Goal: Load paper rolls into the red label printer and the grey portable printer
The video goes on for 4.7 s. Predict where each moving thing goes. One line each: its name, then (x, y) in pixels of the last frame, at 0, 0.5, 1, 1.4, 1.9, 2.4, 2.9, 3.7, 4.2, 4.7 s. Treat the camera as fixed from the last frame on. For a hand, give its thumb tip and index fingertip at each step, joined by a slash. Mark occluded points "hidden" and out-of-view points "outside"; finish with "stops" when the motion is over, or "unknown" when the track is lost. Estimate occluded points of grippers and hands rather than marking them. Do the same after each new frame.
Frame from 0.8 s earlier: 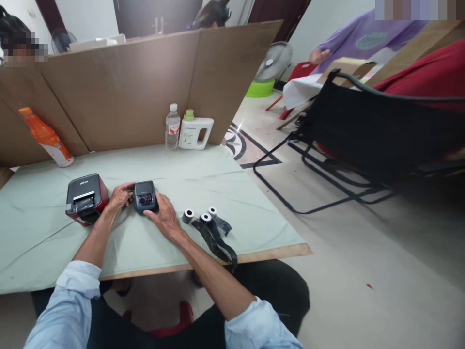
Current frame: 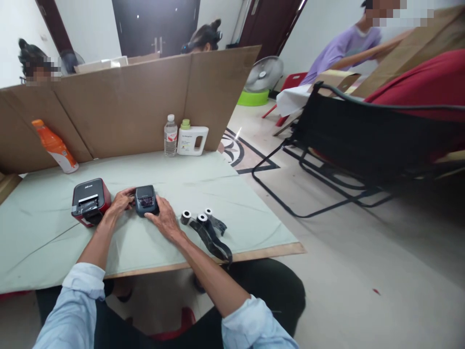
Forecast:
grey portable printer: (146, 201) (146, 200) (147, 201) (146, 201) (147, 201) (148, 202) (148, 202) (147, 200) (153, 193) (153, 193)
thin black paper roll: hidden hidden hidden hidden hidden hidden (142, 192) (141, 179) (155, 201) (188, 199)
left hand: (136, 200)/(139, 188) (135, 201)/(139, 188) (137, 200)/(138, 185) (136, 183)/(137, 185) (142, 199)/(143, 189) (144, 194)/(145, 192) (143, 197)/(144, 193) (141, 182)/(142, 184) (157, 198)/(154, 200) (185, 202)/(183, 204)
right hand: (146, 214)/(152, 195) (147, 214)/(153, 194) (147, 213)/(153, 194) (146, 213)/(153, 194) (147, 212)/(153, 194) (147, 211)/(153, 193) (149, 209)/(154, 194) (149, 208)/(154, 193) (156, 203)/(154, 201) (193, 195)/(192, 201)

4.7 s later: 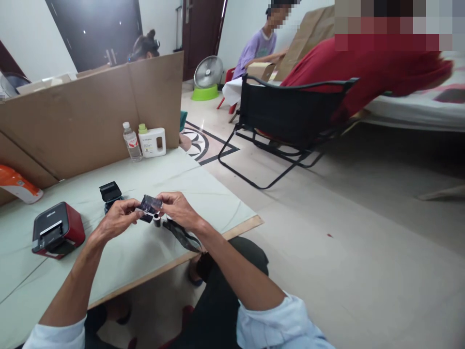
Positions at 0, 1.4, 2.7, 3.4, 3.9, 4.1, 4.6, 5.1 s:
thin black paper roll: (148, 208) (157, 202) hidden hidden hidden (157, 208) stops
black paper roll with white end: (177, 213) (177, 213) (177, 205) (173, 199) (154, 204) (125, 201) (113, 209) (115, 209)
left hand: (145, 213)/(146, 214) (155, 223)/(160, 215) (174, 208)/(176, 205) (175, 202)/(173, 197) (156, 208)/(161, 202) (127, 204)/(131, 198) (107, 211)/(110, 208) (110, 213)/(113, 208)
right hand: (149, 204)/(152, 209) (181, 205)/(176, 204) (187, 210)/(185, 211) (184, 193)/(184, 196) (173, 195)/(176, 203) (145, 196)/(148, 203) (118, 211)/(116, 211) (122, 215)/(117, 215)

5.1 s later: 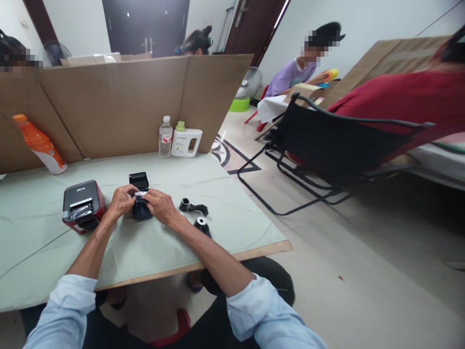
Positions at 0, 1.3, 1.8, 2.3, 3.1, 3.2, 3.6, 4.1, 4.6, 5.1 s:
left hand: (134, 197)/(138, 194) (133, 197)/(140, 193) (133, 198)/(142, 194) (136, 201)/(142, 198) (134, 185)/(134, 178) (134, 184)/(134, 175) (133, 201)/(137, 192) (140, 214)/(136, 195) (142, 216)/(138, 197) (140, 215)/(134, 193)
right hand: (148, 202)/(142, 202) (147, 200)/(142, 200) (145, 201)/(141, 200) (142, 200)/(140, 200) (142, 206)/(140, 208) (143, 207)/(140, 208) (144, 210)/(139, 207) (142, 209)/(145, 191) stops

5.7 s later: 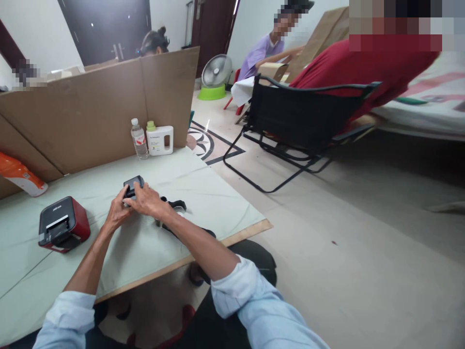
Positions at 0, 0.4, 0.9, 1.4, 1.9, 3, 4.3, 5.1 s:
grey portable printer: (133, 188) (148, 186) (150, 191) stops
red label printer: (63, 225) (63, 225) (63, 225) (63, 225) (63, 225) (63, 225) (64, 231) (79, 222)
thin black paper roll: (163, 202) (163, 202) (164, 200) (166, 210) (160, 215) (163, 218) (163, 222) (163, 222)
black paper roll with long tail: (180, 221) (180, 221) (180, 221) (178, 220) (174, 228) (175, 228) (175, 233) (175, 233)
left hand: (134, 205)/(129, 185) (152, 199)/(142, 181) (161, 227)/(158, 198) (159, 225)/(168, 208) (152, 227)/(163, 210) (153, 231)/(157, 210) (73, 249)/(54, 237) (89, 240)/(73, 226)
right hand: (125, 200)/(133, 187) (149, 186)/(151, 181) (169, 199)/(165, 197) (171, 211)/(165, 211) (164, 218)/(159, 219) (166, 206)/(168, 215) (155, 198)/(156, 198) (80, 253)/(80, 223)

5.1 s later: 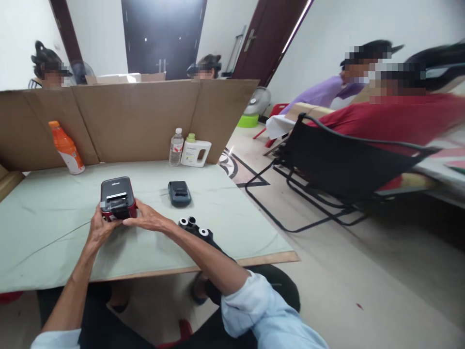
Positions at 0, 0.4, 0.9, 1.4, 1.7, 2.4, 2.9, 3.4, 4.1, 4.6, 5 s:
red label printer: (118, 200) (141, 201) stops
left hand: (123, 218)/(109, 202) (143, 220)/(132, 201) (131, 213)/(129, 196) (132, 214)/(133, 198) stops
right hand: (122, 224)/(121, 200) (147, 221)/(145, 204) (157, 213)/(152, 195) (156, 215)/(148, 203) (156, 214)/(151, 200) (156, 216)/(151, 198) (156, 213)/(148, 195) stops

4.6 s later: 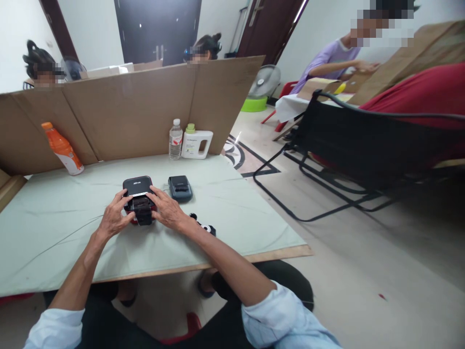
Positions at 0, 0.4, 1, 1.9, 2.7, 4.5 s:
wide black paper roll: hidden hidden hidden (140, 203) (138, 197) (208, 209)
left hand: (131, 212)/(134, 198) (131, 212)/(133, 198) (133, 214)/(127, 199) (130, 213)/(129, 204) (130, 201)/(132, 195) (200, 206)/(211, 207)
right hand: (152, 211)/(145, 195) (152, 212)/(145, 195) (154, 214)/(146, 192) (151, 214)/(154, 188) (146, 191)/(136, 190) (260, 235)/(259, 239)

